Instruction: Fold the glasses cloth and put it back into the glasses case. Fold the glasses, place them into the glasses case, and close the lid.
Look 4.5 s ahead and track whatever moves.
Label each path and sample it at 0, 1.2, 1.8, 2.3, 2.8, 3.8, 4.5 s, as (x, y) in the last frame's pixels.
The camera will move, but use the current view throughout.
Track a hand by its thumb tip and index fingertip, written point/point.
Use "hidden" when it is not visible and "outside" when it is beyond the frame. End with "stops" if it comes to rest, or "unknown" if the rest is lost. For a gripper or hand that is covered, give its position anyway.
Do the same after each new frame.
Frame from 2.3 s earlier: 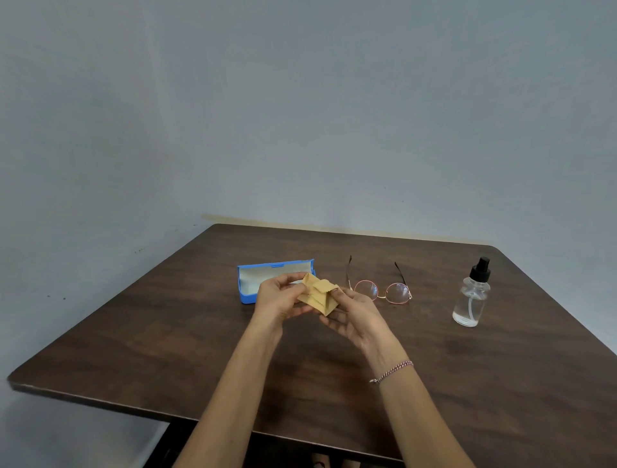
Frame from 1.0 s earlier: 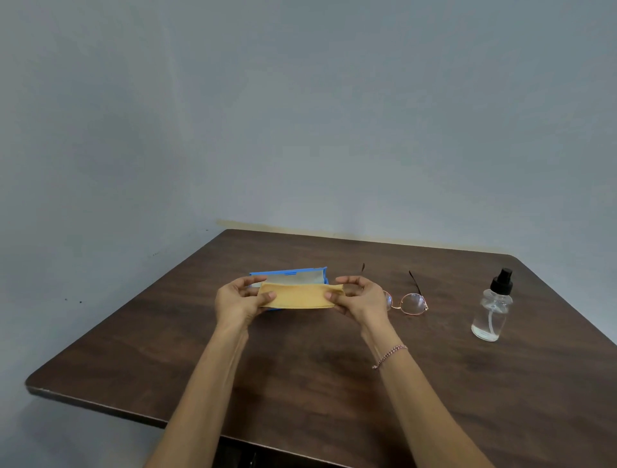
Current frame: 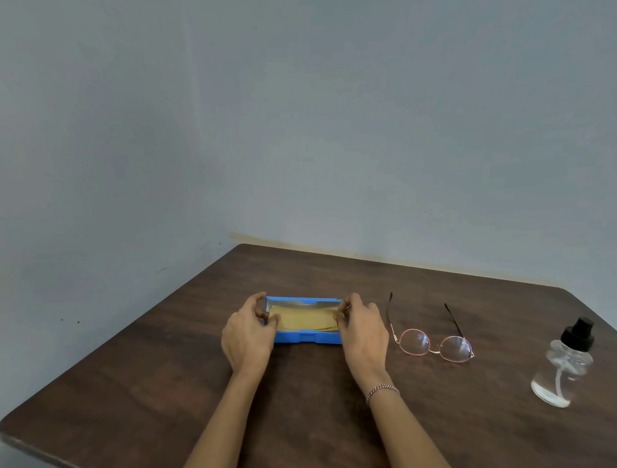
yellow cleaning cloth: (305, 317) (308, 329) (312, 334) stops
round metal-framed glasses: (434, 344) (434, 344) (434, 344) (434, 344) (434, 344) (431, 324) (431, 322)
left hand: (274, 309)/(259, 288) (276, 312)/(263, 287) (340, 296)/(331, 277) (392, 316)/(387, 306) (391, 335)/(387, 330) (387, 313)/(384, 295) (389, 309)/(390, 292)
right hand: (341, 311)/(344, 305) (340, 309)/(338, 304) (389, 302)/(387, 301) (466, 318)/(463, 310) (473, 335)/(468, 336) (463, 325)/(469, 309) (463, 325)/(454, 317)

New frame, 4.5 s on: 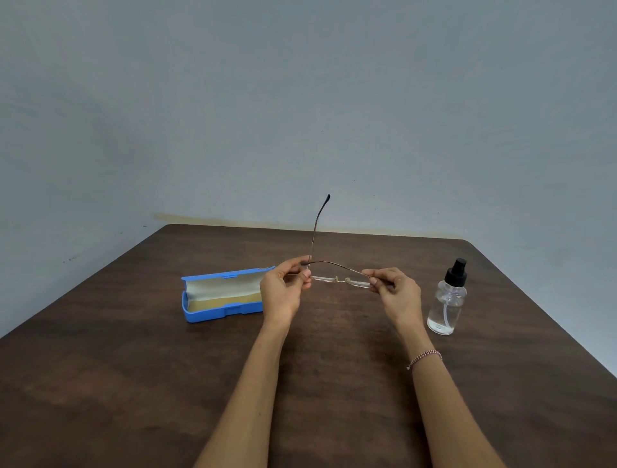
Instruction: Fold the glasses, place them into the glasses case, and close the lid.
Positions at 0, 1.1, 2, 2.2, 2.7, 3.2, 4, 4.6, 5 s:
round metal-framed glasses: (341, 278) (333, 270) (229, 293) (227, 289) (232, 295) (232, 298) stops
left hand: (307, 272)/(307, 256) (293, 272)/(293, 265) (193, 298)/(190, 283) (190, 292)/(192, 280) (196, 298)/(198, 284) (198, 294)/(199, 288) (198, 294)/(202, 286) (217, 280)/(200, 253) (215, 284)/(212, 268)
right hand: (374, 278)/(366, 273) (374, 266)/(376, 270) (272, 288)/(270, 278) (271, 284)/(261, 278) (269, 294)/(257, 295) (268, 294)/(256, 295) (261, 291)/(254, 279) (243, 280)/(254, 245) (247, 284)/(250, 266)

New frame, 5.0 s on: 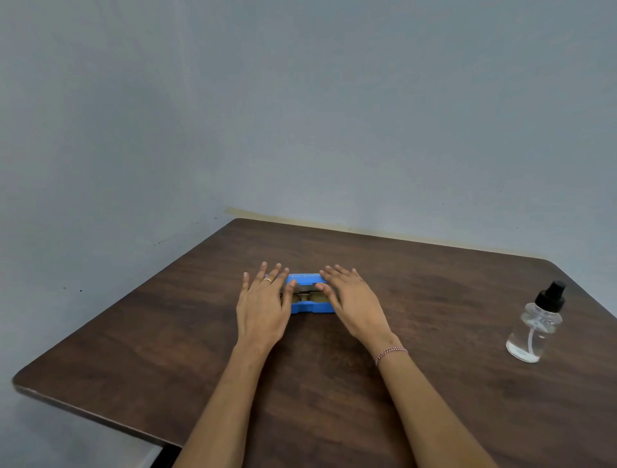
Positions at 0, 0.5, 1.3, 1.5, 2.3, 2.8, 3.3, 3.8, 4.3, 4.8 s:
blue glasses case: (307, 293) (308, 296) (306, 296) (307, 296) (327, 295) (357, 302) (367, 306) stops
clear spray bottle with black nozzle: (536, 324) (536, 324) (536, 324) (536, 324) (536, 324) (536, 324) (536, 324) (536, 324) (542, 324) (476, 305)
left hand: (290, 278)/(285, 263) (285, 286)/(284, 275) (289, 294)/(259, 276) (289, 295)/(260, 277) (303, 296)/(278, 275) (333, 302)/(309, 282) (364, 268)/(339, 249) (538, 290)/(514, 267) (532, 311)/(534, 293) (473, 284)/(472, 272)
right hand: (319, 282)/(320, 265) (326, 286)/(332, 269) (328, 297)/(349, 275) (327, 297)/(349, 275) (347, 299)/(372, 279) (379, 307)/(406, 289) (421, 278)/(438, 255) (574, 291)/(589, 257) (559, 316)/(560, 289) (500, 293)/(495, 272)

